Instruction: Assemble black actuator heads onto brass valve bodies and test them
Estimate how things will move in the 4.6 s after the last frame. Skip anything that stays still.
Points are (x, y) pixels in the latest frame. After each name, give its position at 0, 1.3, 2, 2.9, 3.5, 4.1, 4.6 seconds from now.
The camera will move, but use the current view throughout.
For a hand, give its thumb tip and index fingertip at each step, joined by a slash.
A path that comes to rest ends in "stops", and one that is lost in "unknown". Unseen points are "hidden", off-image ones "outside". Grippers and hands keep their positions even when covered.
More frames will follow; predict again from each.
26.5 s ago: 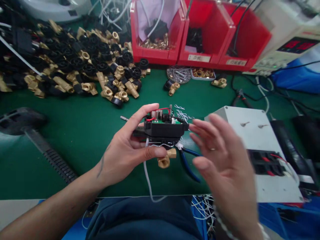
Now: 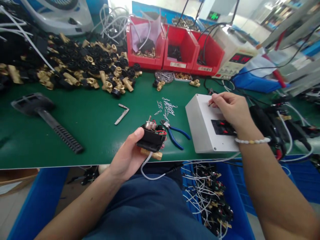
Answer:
black actuator head with brass valve body: (151, 140) (155, 150) (163, 153) (159, 144) (157, 143) (131, 145) (135, 147)
left hand: (145, 125)/(156, 126) (159, 156)/(151, 135) (166, 170)/(155, 135) (153, 133)/(156, 131) (145, 128)/(164, 133) (139, 134)/(153, 140) (141, 132)/(159, 135)
right hand: (212, 97)/(209, 103) (208, 100)/(208, 100) stops

